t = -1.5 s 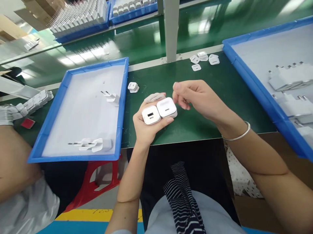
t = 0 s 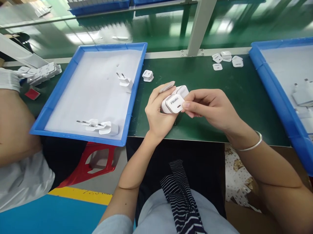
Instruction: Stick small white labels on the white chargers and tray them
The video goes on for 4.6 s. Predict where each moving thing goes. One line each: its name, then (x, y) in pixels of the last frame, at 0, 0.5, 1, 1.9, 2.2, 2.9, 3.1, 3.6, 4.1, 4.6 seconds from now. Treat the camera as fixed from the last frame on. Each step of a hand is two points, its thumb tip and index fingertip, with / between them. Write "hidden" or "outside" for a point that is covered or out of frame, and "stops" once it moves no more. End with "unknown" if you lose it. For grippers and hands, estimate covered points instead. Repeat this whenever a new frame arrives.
pair of white chargers: (175, 100) (174, 101) (178, 102) (178, 102) (177, 102) (176, 102) (131, 100) (100, 111) (109, 109) (109, 109)
thin stack of white labels: (167, 87) (167, 88) (171, 89) (172, 89) (171, 89) (167, 88) (166, 88) (162, 89) (158, 89) (173, 99)
left hand: (187, 103)/(180, 89) (183, 102)/(180, 90) (185, 102)/(185, 92) (185, 103)/(185, 92) (186, 103)/(183, 92) (181, 103)/(178, 91) (130, 103)/(135, 99) (134, 118)/(127, 115) (158, 107)/(153, 107) (176, 109)/(175, 104)
right hand: (180, 106)/(190, 116) (180, 106)/(189, 116) (180, 106)/(192, 118) (182, 107)/(189, 117) (179, 108)/(192, 118) (198, 82)/(203, 98) (206, 77)/(209, 96) (201, 78)/(204, 95) (239, 63)/(233, 81) outside

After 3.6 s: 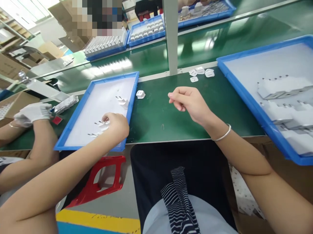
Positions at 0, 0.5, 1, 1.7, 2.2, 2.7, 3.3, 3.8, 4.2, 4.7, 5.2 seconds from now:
pair of white chargers: hidden hidden hidden (288, 81) (295, 34) (160, 103) (151, 118) (150, 115) stops
small white label: hidden hidden hidden hidden hidden hidden hidden (154, 101) (155, 101) (152, 107) (152, 109)
thin stack of white labels: (146, 103) (144, 104) (160, 110) (159, 109) hidden hidden (150, 105) (145, 105) (142, 107) stops
left hand: (132, 129)/(127, 127) (145, 117)/(143, 117) (163, 117)/(163, 113) (162, 117)/(162, 112) unknown
right hand: (166, 94)/(173, 104) (183, 82)/(188, 92) (289, 87)/(301, 67) (278, 87)/(282, 71) (265, 62)/(282, 15) (154, 112)/(149, 100) (153, 109)/(155, 110) (155, 103)/(160, 110) (156, 102)/(160, 109) (154, 106)/(161, 113) (153, 108)/(160, 116)

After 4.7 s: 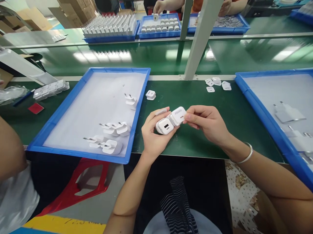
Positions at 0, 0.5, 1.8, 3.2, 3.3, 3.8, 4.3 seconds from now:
pair of white chargers: (171, 122) (170, 122) (172, 124) (171, 124) (169, 123) (168, 131) (174, 127)
small white label: (179, 115) (177, 117) (178, 119) (177, 119) (175, 119) (168, 123) (182, 125)
thin stack of white labels: (162, 111) (160, 111) (163, 111) hidden hidden (173, 117) (175, 113)
left hand: (180, 126)/(173, 113) (178, 125)/(172, 112) (180, 125)/(174, 114) (178, 124)/(175, 114) (178, 125)/(173, 114) (164, 136)/(181, 119) (183, 139)/(181, 120)
right hand: (183, 115)/(187, 125) (181, 118)/(185, 127) (179, 121)/(188, 129) (175, 121)/(189, 130) (175, 122)/(191, 130) (178, 133)/(183, 127) (182, 115)/(184, 124)

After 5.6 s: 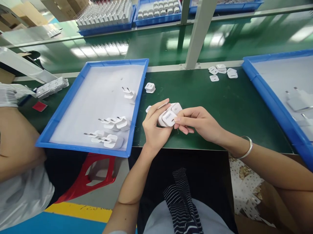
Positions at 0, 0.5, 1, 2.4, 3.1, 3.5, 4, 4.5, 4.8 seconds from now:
pair of white chargers: (170, 115) (171, 116) (172, 116) (172, 117) (136, 115) (118, 113) (135, 89) stops
thin stack of white labels: hidden hidden hidden hidden hidden hidden (189, 117) (179, 111) (180, 112)
left hand: (175, 118)/(173, 106) (175, 118)/(174, 107) (174, 118)/(175, 107) (183, 122)/(178, 109) unknown
right hand: (173, 120)/(178, 130) (174, 119)/(178, 130) (173, 120)/(179, 132) (175, 124)/(188, 136) (188, 103)/(197, 119) (187, 100)/(196, 115) (306, 122)/(288, 124) (290, 98)/(295, 87) (299, 101)/(300, 97)

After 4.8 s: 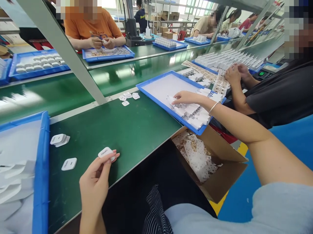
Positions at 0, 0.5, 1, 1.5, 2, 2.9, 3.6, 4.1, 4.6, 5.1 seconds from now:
pair of white chargers: hidden hidden hidden hidden hidden (169, 98) (138, 123) (97, 158) (98, 159) (102, 156)
single white charger: hidden (178, 108) (182, 93) (183, 93) hidden hidden hidden hidden hidden hidden
thin stack of white labels: (106, 153) (107, 153) (108, 154) (108, 153) (110, 153) (103, 152) (115, 135) (88, 145) (93, 146) (89, 147)
left hand: (112, 159)/(114, 155) (115, 160)/(116, 155) (115, 159)/(117, 155) (115, 160)/(119, 156) (115, 161)/(120, 157) (119, 158)/(114, 149) (125, 146)/(127, 137) (114, 158)/(104, 145) (117, 159)/(107, 146) (114, 153)/(102, 144)
right hand: (172, 104)/(173, 101) (174, 115)/(181, 114) (178, 89)/(180, 90) (175, 89)/(177, 87) (175, 93)/(178, 88) (169, 106)/(165, 92) (129, 146)/(105, 152) (77, 143)/(84, 129) (94, 141)/(97, 138) (94, 140)/(105, 140)

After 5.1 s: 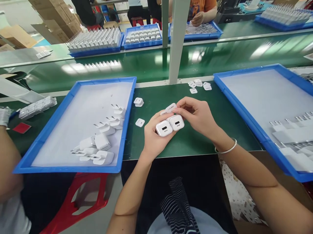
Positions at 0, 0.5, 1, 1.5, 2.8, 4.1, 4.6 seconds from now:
pair of white chargers: (170, 125) (164, 123) (164, 124) (166, 125) (166, 124) (162, 122) (164, 121)
small white label: (171, 108) (171, 118) (172, 120) (173, 121) (173, 120) (162, 117) (168, 113)
thin stack of white labels: (164, 112) (158, 110) (159, 110) (160, 110) (161, 111) hidden hidden
left hand: (179, 128)/(174, 115) (173, 123)/(168, 112) (175, 124)/(169, 113) (175, 124)/(171, 114) (180, 126)/(172, 114) (173, 131)/(174, 114) (170, 121)/(167, 112)
right hand: (172, 109)/(178, 112) (173, 121)/(183, 124) (172, 126)/(183, 126) (172, 126)/(185, 127) (172, 123)/(185, 125) (171, 116)/(176, 121) (170, 125)/(175, 130)

